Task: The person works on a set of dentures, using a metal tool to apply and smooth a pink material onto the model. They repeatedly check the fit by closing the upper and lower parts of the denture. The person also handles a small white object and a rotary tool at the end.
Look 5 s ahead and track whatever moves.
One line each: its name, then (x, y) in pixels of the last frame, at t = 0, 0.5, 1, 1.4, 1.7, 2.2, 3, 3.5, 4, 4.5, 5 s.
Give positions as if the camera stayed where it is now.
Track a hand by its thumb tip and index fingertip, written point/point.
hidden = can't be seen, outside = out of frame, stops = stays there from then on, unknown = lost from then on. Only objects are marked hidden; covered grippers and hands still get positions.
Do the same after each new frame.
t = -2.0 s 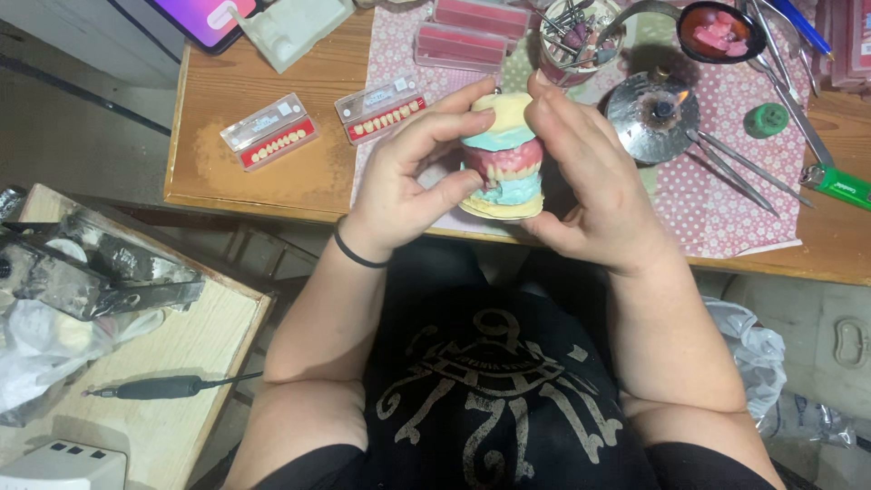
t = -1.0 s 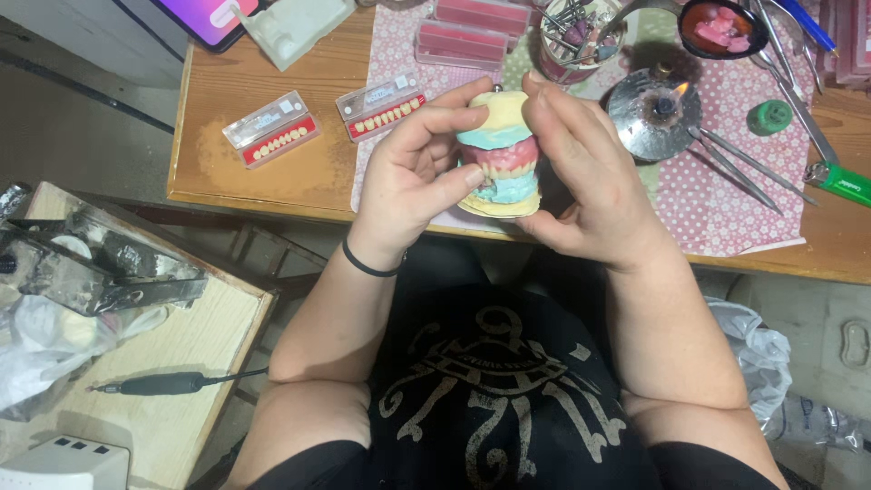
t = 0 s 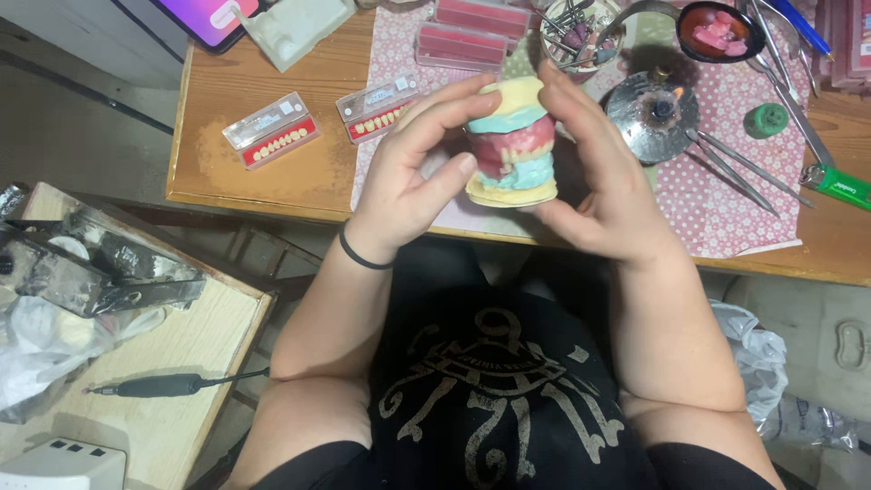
denture model on hinged articulator: (512, 143) (525, 133) (510, 130) (494, 128) (496, 130) (497, 130) (496, 131) (495, 131) (498, 129) (501, 152) (502, 160)
left hand: (475, 157)/(493, 102) (489, 143)/(513, 78) (474, 127)/(486, 67) (444, 101)/(433, 43) (481, 167)/(487, 152) (485, 167)/(492, 161) (480, 173)/(474, 174) (487, 177)/(487, 155) (444, 82)/(473, 38) (459, 130)/(493, 81) (463, 140)/(493, 91)
right hand: (530, 199)/(546, 94) (540, 194)/(571, 77) (534, 191)/(560, 159) (518, 197)/(539, 134) (517, 198)/(535, 138) (520, 198)/(537, 140) (513, 198)/(533, 140) (517, 198)/(536, 138) (508, 211)/(558, 95) (503, 223)/(550, 105) (505, 228)/(546, 118)

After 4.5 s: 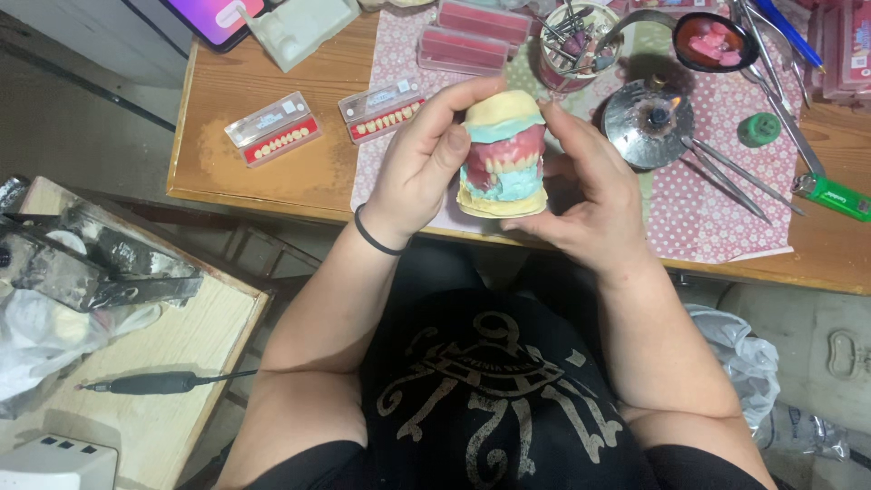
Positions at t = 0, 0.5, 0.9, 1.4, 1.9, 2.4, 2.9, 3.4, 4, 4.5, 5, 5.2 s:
denture model on hinged articulator: (504, 154) (505, 162) (508, 163) (537, 165) (554, 160) (546, 163) (571, 148) (581, 151) (569, 144) (575, 145) stops
metal wax spatula: (728, 185) (728, 185) (728, 185) (748, 182) (803, 164) (769, 155) (822, 119) (801, 100) (765, 136) (767, 152) (728, 177) (732, 171)
left hand: (464, 130)/(498, 83) (467, 141)/(497, 93) (497, 252)/(501, 95) (543, 227)/(515, 100) (556, 237)/(532, 108) (525, 212)/(525, 111) (577, 217)/(535, 94) (584, 229)/(544, 100) (576, 223)/(527, 94) (584, 227)/(533, 96) (588, 225)/(540, 93) (589, 226)/(540, 93)
right hand: (504, 225)/(553, 109) (507, 229)/(549, 121) (513, 229)/(555, 123) (710, 170)/(732, 172) (736, 204)/(772, 160) (771, 148)/(744, 133) (853, 115)/(819, 113) (840, 98)/(805, 95) (797, 131)/(766, 129) (816, 149)/(784, 147) (748, 180)/(734, 170) (752, 177)/(735, 168)

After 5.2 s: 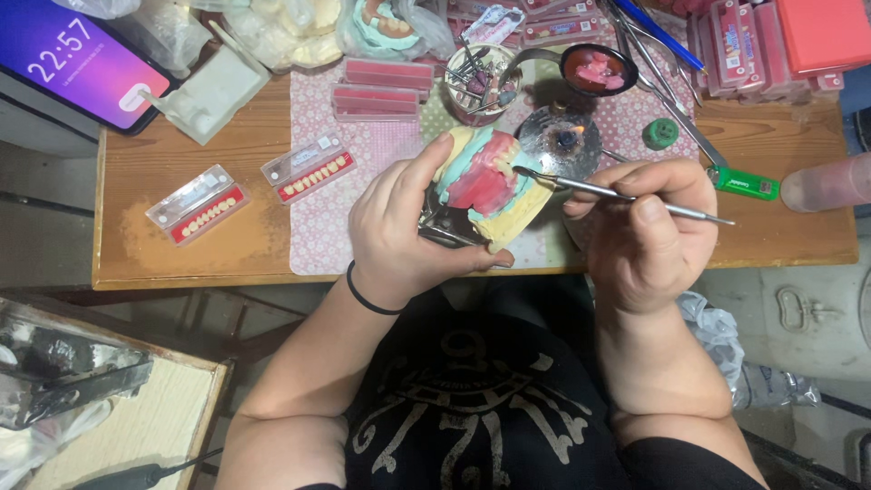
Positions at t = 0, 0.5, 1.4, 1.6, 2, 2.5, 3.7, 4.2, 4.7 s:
denture model on hinged articulator: (486, 185) (488, 185) (495, 183) (495, 183) (490, 182) (491, 184) (503, 191) stops
metal wax spatula: (623, 196) (686, 200) (667, 161) (683, 179) (611, 230) (597, 244) (622, 131) (650, 147) (762, 120)
left hand: (513, 260)/(442, 144) (515, 260)/(442, 144) (519, 259)/(449, 145) (518, 258)/(449, 146) (520, 254)/(448, 144) (519, 256)/(450, 145) (515, 263)/(463, 148) stops
right hand: (640, 200)/(627, 191) (685, 187)/(668, 178) (677, 142)/(659, 147) (692, 165)/(672, 161) (625, 244)/(612, 225) (609, 259)/(595, 241) (627, 89)/(606, 127) (682, 113)/(648, 133) (803, 115)/(765, 114)

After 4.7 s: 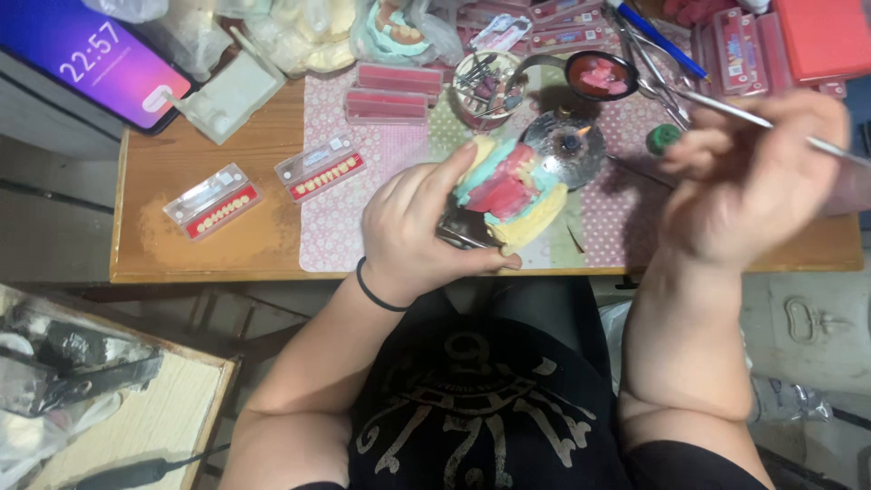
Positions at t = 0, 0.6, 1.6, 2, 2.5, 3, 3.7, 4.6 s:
denture model on hinged articulator: (505, 192) (504, 188) (498, 186) (498, 187) (498, 188) (499, 187) (513, 202) (516, 206)
metal wax spatula: (758, 121) (692, 111) (628, 208) (618, 234) (635, 221) (632, 212) (645, 110) (655, 166)
left hand: (519, 266)/(467, 151) (523, 261)/(463, 149) (517, 260)/(462, 147) (518, 261)/(462, 147) (519, 260)/(462, 148) (519, 260)/(461, 147) (523, 275)/(480, 160) (527, 284)/(484, 162)
right hand: (797, 116)/(762, 116) (729, 101)/(703, 109) (650, 213)/(639, 203) (633, 244)/(622, 232) (651, 226)/(638, 216) (653, 219)/(642, 205) (636, 88)/(622, 119) (687, 140)/(657, 155)

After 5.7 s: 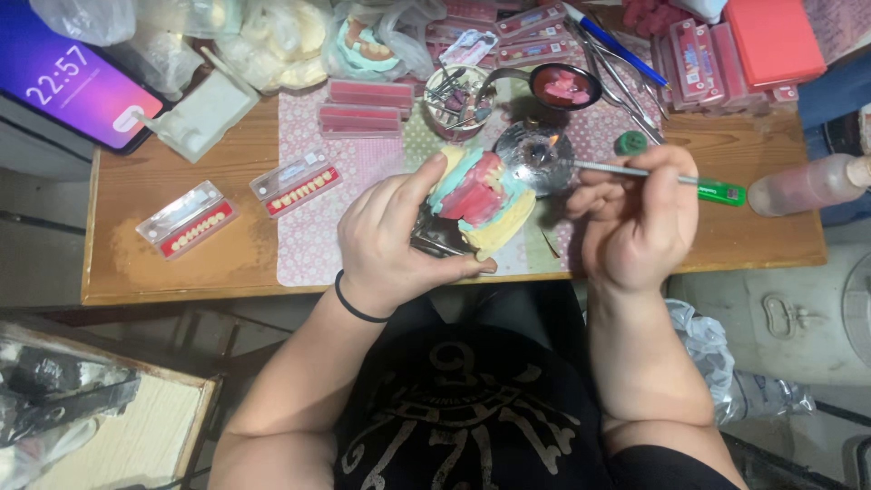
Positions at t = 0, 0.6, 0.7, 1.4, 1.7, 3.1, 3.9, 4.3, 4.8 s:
denture model on hinged articulator: (476, 197) (472, 199) (471, 200) (486, 212) (489, 217) (482, 213) (482, 207) (475, 200) (489, 213)
metal wax spatula: (631, 171) (602, 199) (604, 198) (627, 133) (597, 137) (681, 136) (684, 117) (616, 151) (638, 125)
left hand: (496, 266)/(437, 163) (494, 271)/(436, 163) (494, 271)/(436, 163) (499, 286)/(453, 174) (500, 288)/(461, 179) (497, 285)/(447, 173) (496, 269)/(443, 170) (487, 259)/(434, 164) (496, 275)/(448, 176)
right hand: (667, 166)/(639, 165) (639, 196)/(617, 193) (639, 193)/(619, 192) (628, 108)/(621, 125) (587, 106)/(588, 138) (720, 129)/(687, 130) (715, 117)/(692, 105) (653, 135)/(625, 143) (669, 120)/(644, 118)

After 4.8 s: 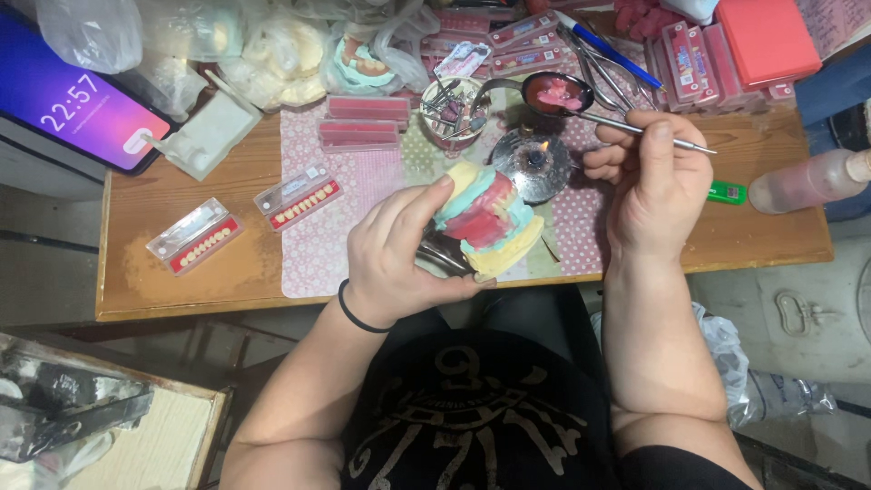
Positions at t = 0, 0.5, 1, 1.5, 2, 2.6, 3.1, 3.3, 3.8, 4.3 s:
metal wax spatula: (630, 128) (608, 196) (588, 235) (647, 135) (637, 128) (582, 233) (590, 231) (594, 231) (593, 231) (661, 140)
left hand: (493, 280)/(443, 184) (498, 292)/(443, 191) stops
right hand: (660, 121)/(636, 120) (651, 189)/(617, 185) (618, 246)/(594, 229) (679, 137)/(653, 128) (668, 121)/(641, 118) (599, 245)/(574, 225) (612, 251)/(589, 226) (615, 252)/(594, 226) (615, 250)/(593, 222) (677, 135)/(657, 131)

